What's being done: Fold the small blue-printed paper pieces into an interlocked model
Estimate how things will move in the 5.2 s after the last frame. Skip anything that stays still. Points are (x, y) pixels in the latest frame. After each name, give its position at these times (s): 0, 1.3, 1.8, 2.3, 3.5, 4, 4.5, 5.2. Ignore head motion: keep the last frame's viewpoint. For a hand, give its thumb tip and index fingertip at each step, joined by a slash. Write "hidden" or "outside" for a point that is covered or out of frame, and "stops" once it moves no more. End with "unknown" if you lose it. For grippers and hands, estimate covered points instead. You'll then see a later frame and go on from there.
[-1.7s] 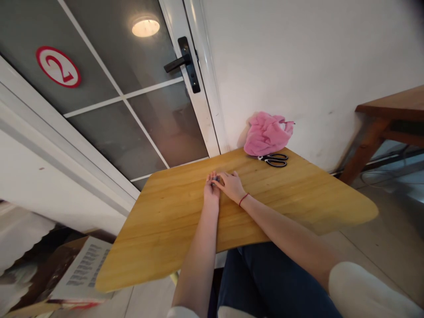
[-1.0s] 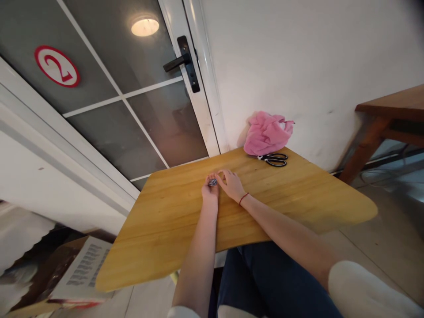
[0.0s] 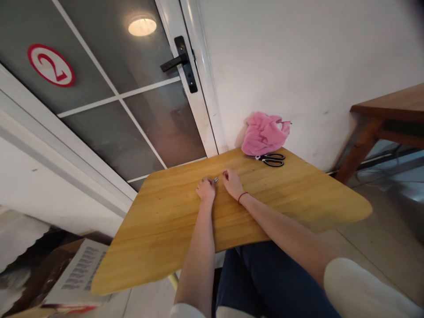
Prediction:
left hand: (211, 177)/(211, 178) (200, 174)/(204, 172) (210, 178)/(206, 172) (205, 178)/(204, 177) (214, 174)/(216, 177) unknown
right hand: (224, 175)/(221, 174) (219, 177)/(216, 176) (219, 176)/(217, 175) (210, 185)/(214, 178) (216, 177)/(219, 174) (214, 179)/(218, 174) (216, 176)/(216, 175) (219, 173)/(217, 174)

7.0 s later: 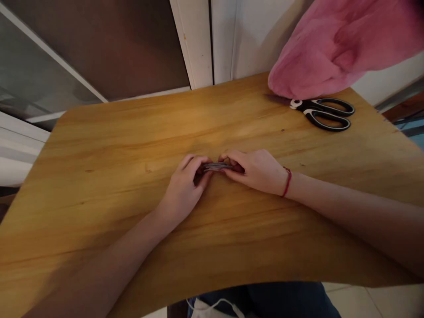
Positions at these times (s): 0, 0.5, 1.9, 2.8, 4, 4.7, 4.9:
stack of small printed paper pieces: (216, 166) (217, 166) (217, 166) (219, 160) (191, 167) (202, 173) (199, 173)
small white paper piece: hidden hidden hidden hidden (248, 132) (254, 139) (254, 139)
left hand: (211, 172)/(214, 165) (213, 173)/(212, 163) (211, 175)/(215, 150) (217, 177)/(215, 148) (201, 162)/(200, 153) (209, 172)/(208, 158) (208, 169)/(204, 158)
right hand: (223, 170)/(221, 161) (222, 171)/(220, 163) (222, 170)/(223, 165) (221, 165)/(221, 167) (250, 129)/(251, 137) (207, 167)/(210, 160) (219, 143)/(222, 143)

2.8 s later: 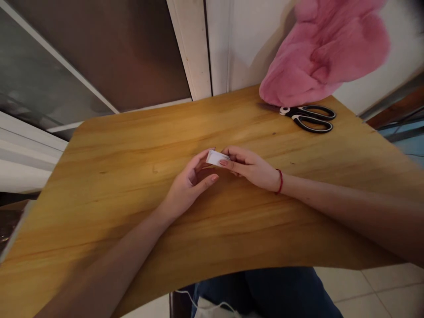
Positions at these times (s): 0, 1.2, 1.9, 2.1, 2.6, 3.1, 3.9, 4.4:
stack of small printed paper pieces: (217, 159) (193, 166) (203, 172) (201, 172) (196, 168) (201, 171) (187, 165) (190, 167)
small white paper piece: hidden hidden hidden (221, 165) (233, 142) stops
small white paper piece: hidden hidden hidden hidden hidden hidden (207, 147) (221, 143)
left hand: (216, 174)/(214, 149) (202, 162)/(201, 154) (209, 170)/(208, 159) (208, 168)/(205, 158) (202, 168)/(200, 158) (207, 169)/(203, 158) (196, 160)/(191, 156) (198, 162)/(190, 157)
right hand: (219, 163)/(220, 166) (245, 133)/(246, 140) (207, 166)/(210, 161) (218, 145)/(221, 146) (225, 135)/(230, 135) (210, 147)/(211, 146) (205, 140)/(210, 139) (215, 137)/(220, 133)

